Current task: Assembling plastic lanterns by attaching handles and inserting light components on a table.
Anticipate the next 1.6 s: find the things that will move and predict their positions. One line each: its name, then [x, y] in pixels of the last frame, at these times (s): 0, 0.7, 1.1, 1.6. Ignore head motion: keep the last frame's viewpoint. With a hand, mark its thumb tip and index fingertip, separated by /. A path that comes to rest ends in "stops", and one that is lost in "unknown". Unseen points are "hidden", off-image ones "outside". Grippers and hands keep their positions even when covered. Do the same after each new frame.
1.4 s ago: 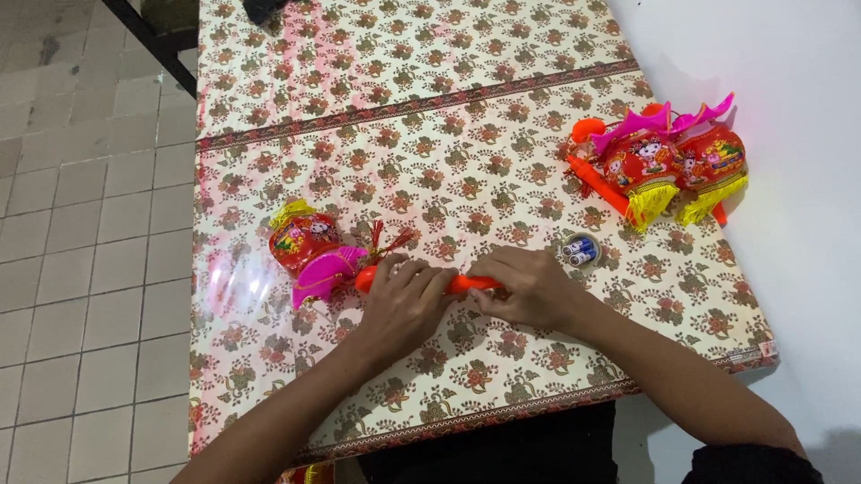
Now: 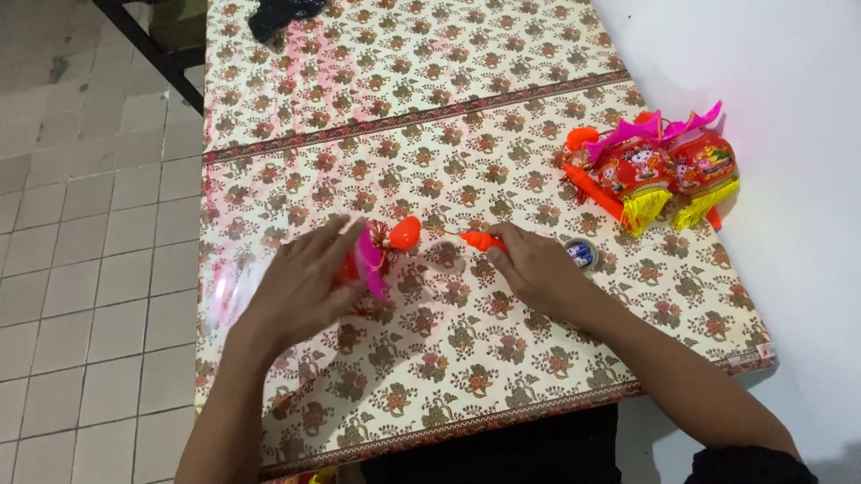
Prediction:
red lantern with pink top and yellow fringe: [352, 266] [421, 271] [412, 267] [410, 260]
left hand: [363, 290]/[363, 223] [404, 268]/[408, 236] [382, 281]/[398, 242] [369, 266]/[395, 239]

